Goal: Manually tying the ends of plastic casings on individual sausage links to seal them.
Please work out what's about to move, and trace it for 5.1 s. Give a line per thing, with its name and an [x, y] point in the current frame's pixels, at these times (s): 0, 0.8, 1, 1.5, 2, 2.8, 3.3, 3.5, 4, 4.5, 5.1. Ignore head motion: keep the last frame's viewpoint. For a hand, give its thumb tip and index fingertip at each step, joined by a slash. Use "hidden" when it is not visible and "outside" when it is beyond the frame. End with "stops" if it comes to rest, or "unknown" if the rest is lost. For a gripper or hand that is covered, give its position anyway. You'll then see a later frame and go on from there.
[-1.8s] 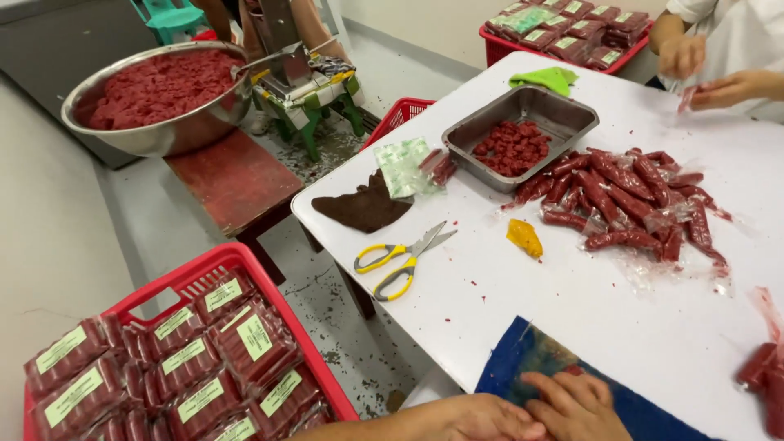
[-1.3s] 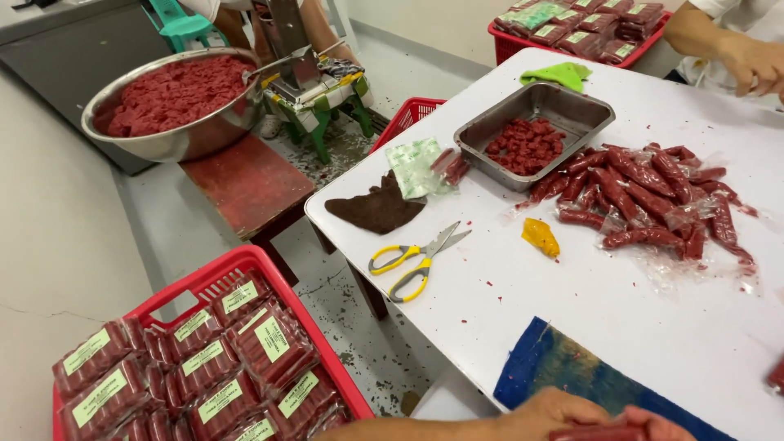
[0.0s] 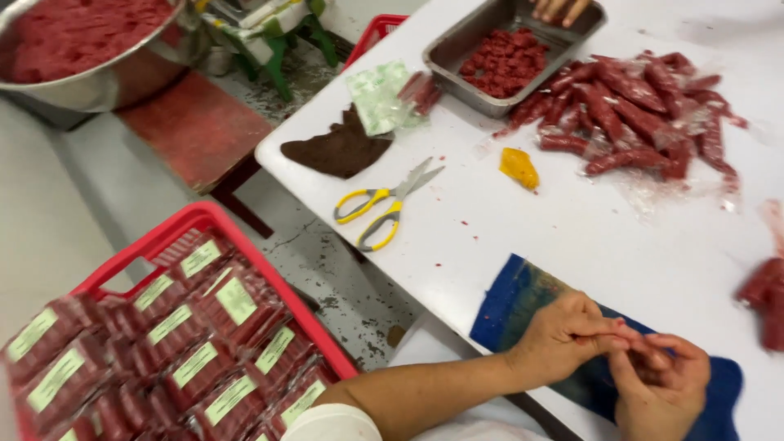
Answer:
red sausage link in plastic casing: [639, 352] outside outside stops
red sausage link in plastic casing: [625, 160] [639, 159] [649, 167] [616, 315] [571, 314] [537, 258] [454, 181] [495, 126] [506, 246] [558, 367] [579, 326]
left hand: [621, 347]/[626, 318] [632, 176]/[632, 146] [650, 196]/[641, 187] [590, 321]/[577, 322] [583, 329]/[560, 332] [563, 265]/[575, 254] [486, 161]/[490, 164] [504, 112]/[510, 116] [508, 231]/[528, 196] [530, 366]/[540, 373] [581, 325]/[582, 342]
right hand: [618, 343]/[656, 338] outside [641, 330]/[640, 304] [758, 284]/[765, 254] [619, 321]/[605, 330] [566, 252]/[554, 247] [513, 73]/[487, 65] [502, 135]/[483, 136] [592, 260]/[589, 275] [582, 379]/[569, 393] [609, 328]/[600, 332]

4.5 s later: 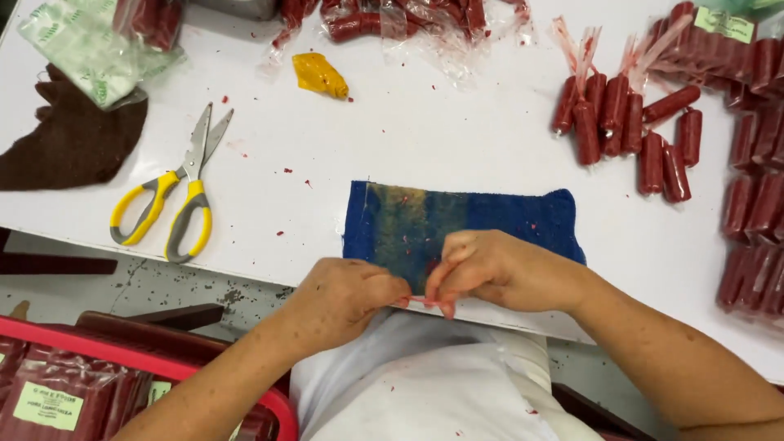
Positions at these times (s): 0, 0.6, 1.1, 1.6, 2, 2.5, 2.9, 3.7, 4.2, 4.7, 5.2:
red sausage link in plastic casing: [431, 277] [436, 227] [440, 251] [457, 235] [566, 175] [638, 108] stops
red sausage link in plastic casing: hidden hidden hidden hidden hidden [466, 43] [440, 198] [368, 258] [327, 227] [176, 90] [323, 160]
left hand: [404, 294]/[415, 294] [434, 230]/[441, 246] [471, 273]/[445, 246] [489, 226]/[493, 226] [431, 44]/[449, 27] [459, 42]/[444, 50] [433, 208]/[431, 217] [418, 244]/[427, 215] [370, 180]/[385, 152] [214, 90]/[227, 76] [338, 159]/[344, 151]
right hand: [443, 293]/[439, 310] [451, 228]/[445, 235] [451, 249]/[447, 239] [459, 228]/[462, 203] [585, 130]/[577, 120] [485, 176]/[482, 134] [525, 127]/[514, 102] [406, 197]/[409, 215] [365, 162]/[365, 164] outside [382, 148]/[384, 169]

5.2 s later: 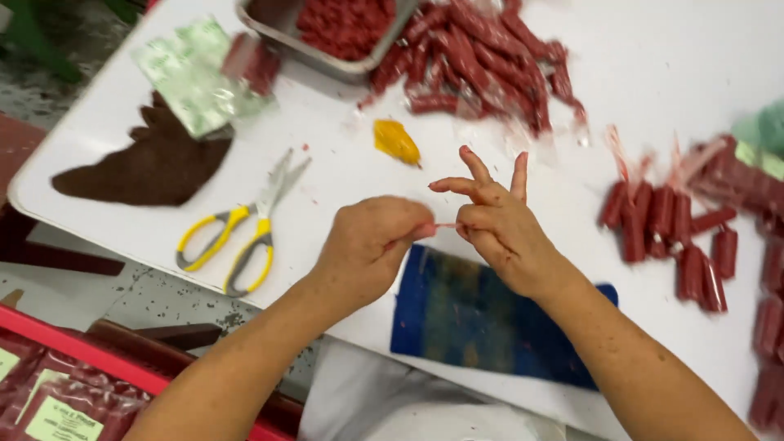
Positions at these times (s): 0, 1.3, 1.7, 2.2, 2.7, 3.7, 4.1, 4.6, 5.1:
red sausage link in plastic casing: [410, 233] [475, 291] [485, 331] [505, 292] [636, 255] [660, 297] stops
red sausage link in plastic casing: hidden hidden hidden hidden [548, 117] [498, 280] [455, 285] [368, 299] [331, 141]
left hand: [429, 237]/[436, 230] [499, 329]/[500, 341] [545, 371]/[522, 334] [543, 304]/[546, 298] [526, 105]/[567, 105] [530, 302]/[504, 310] [476, 307]/[445, 299] [426, 254]/[428, 238] [343, 139]/[358, 131]
right hand: [466, 231]/[461, 248] [534, 325]/[522, 339] [528, 340]/[520, 346] [507, 294]/[527, 273] [674, 239]/[710, 207] [548, 287]/[526, 259] [491, 261]/[489, 275] [445, 216]/[443, 222] [348, 125]/[342, 137]

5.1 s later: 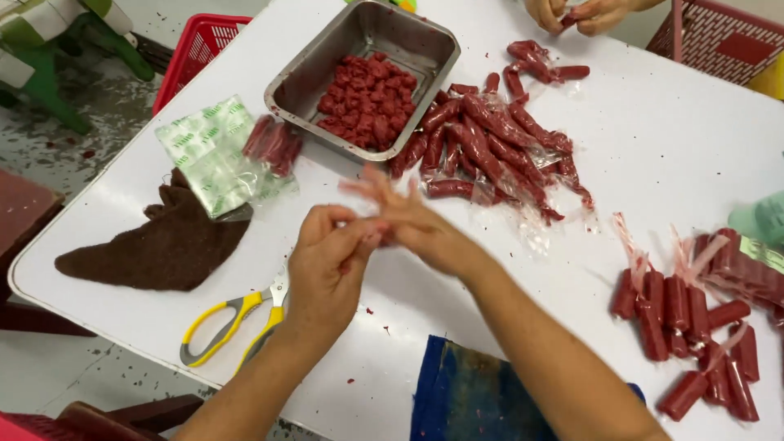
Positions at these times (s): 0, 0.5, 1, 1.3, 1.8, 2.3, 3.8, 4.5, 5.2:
red sausage link in plastic casing: [361, 239] [410, 373] outside outside [558, 429] [557, 412] [734, 308] stops
red sausage link in plastic casing: hidden hidden hidden hidden hidden hidden [597, 230] [576, 278] [542, 412]
left hand: [376, 242]/[392, 235] [417, 380]/[423, 339] outside outside outside outside/[557, 402] [626, 201]/[624, 208] [489, 263]/[489, 232] [553, 421]/[530, 422]
right hand: [378, 221]/[369, 230] [520, 365]/[520, 374] outside outside outside [577, 434]/[584, 420] [604, 338]/[597, 310] [618, 235]/[602, 216] [581, 430]/[589, 424]

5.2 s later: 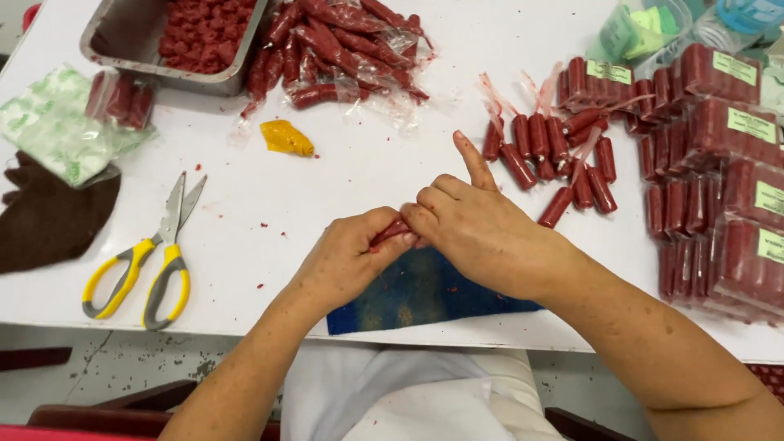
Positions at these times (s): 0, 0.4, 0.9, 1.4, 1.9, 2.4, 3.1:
red sausage link in plastic casing: [392, 230] [365, 240] [306, 250] [193, 187] [286, 225] [404, 259] [409, 234]
left hand: [409, 237]/[394, 247] [392, 252]/[391, 220] [329, 224]/[333, 182] [199, 178]/[216, 171] [298, 214]/[304, 213] [393, 346]/[391, 360] [429, 269]/[428, 286]
right hand: [417, 229]/[422, 222] [384, 219]/[379, 236] [335, 202]/[328, 208] [174, 60]/[157, 75] [347, 201]/[350, 213] [408, 316]/[403, 322] [443, 252]/[433, 261]

